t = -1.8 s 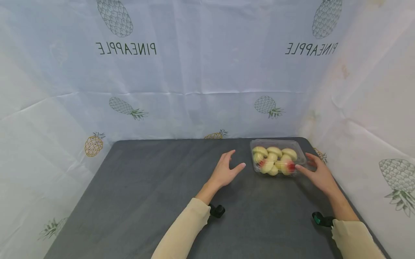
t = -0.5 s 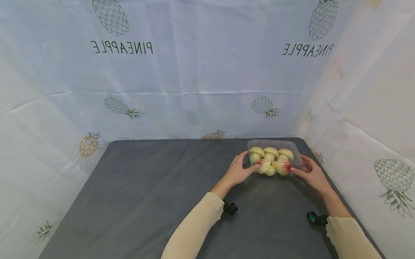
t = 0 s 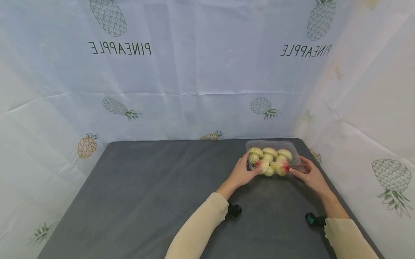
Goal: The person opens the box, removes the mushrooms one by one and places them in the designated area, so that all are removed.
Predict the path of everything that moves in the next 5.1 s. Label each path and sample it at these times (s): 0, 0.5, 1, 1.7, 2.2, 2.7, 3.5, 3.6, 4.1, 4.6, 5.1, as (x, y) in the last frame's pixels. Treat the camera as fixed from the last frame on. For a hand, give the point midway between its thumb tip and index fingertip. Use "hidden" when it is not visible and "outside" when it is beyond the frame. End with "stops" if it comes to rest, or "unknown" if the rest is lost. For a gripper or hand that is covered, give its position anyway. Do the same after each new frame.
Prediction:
clear plastic clamshell box: (272, 158) (271, 157) (271, 158) (266, 160) (262, 160) (257, 160) (248, 161) (247, 161) (244, 162) (240, 162) (235, 162)
yellow toy mushroom with red-tipped cap: (264, 168) (264, 167) (263, 169) (259, 170) (255, 171) (249, 171) (241, 172) (240, 172) (236, 172) (232, 173) (227, 174)
left hand: (257, 160) (257, 159) (256, 160) (251, 162) (246, 162) (241, 163) (232, 164) (231, 164) (227, 165) (222, 165) (217, 166)
right hand: (297, 163) (297, 163) (296, 164) (290, 165) (286, 166) (281, 167) (271, 167) (270, 167) (267, 167) (262, 167) (257, 167)

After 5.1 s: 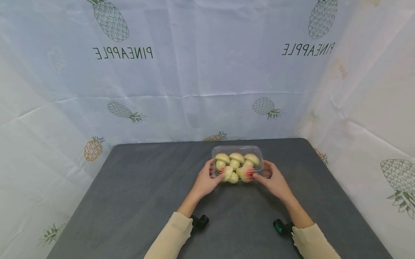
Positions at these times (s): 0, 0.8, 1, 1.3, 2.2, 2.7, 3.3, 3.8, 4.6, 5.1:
clear plastic clamshell box: (237, 163) (230, 164) (227, 165) (225, 165) (220, 165) stops
yellow toy mushroom with red-tipped cap: (229, 175) (221, 175) (219, 176) (217, 176) (212, 176) stops
left hand: (219, 167) (211, 169) (209, 169) (207, 169) (201, 169) (199, 169) (199, 167) stops
right hand: (260, 168) (251, 169) (249, 169) (247, 170) (242, 169) (240, 169) (239, 168) (241, 168) (243, 169) (245, 169)

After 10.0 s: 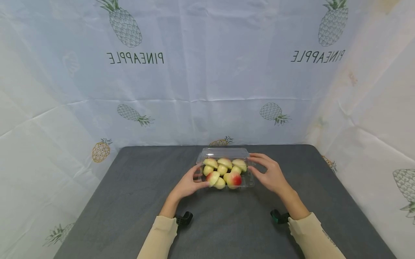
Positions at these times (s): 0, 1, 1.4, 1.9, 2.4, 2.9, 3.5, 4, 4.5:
right hand: (249, 166) (249, 153) (250, 149) (250, 145) (250, 143) (250, 140) (249, 142) (248, 145) (246, 148)

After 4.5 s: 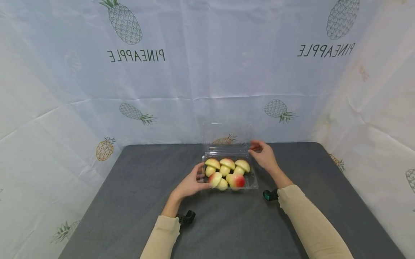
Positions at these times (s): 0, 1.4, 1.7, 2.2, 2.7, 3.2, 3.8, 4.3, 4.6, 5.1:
right hand: (250, 147) (250, 151) (251, 152) (252, 155) (251, 159) (245, 163) (235, 169) (224, 171) (220, 173) (216, 179)

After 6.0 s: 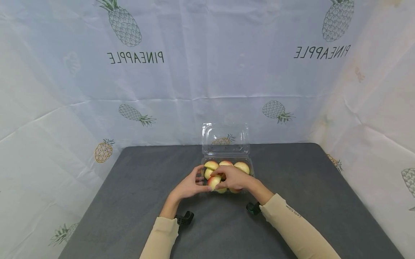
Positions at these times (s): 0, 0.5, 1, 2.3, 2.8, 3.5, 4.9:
yellow toy mushroom with red-tipped cap: (216, 183) (217, 181) (220, 177) (242, 165) (253, 163) (263, 161) (264, 164)
right hand: (213, 184) (213, 181) (217, 175) (244, 163) (257, 159) (267, 157) (266, 159)

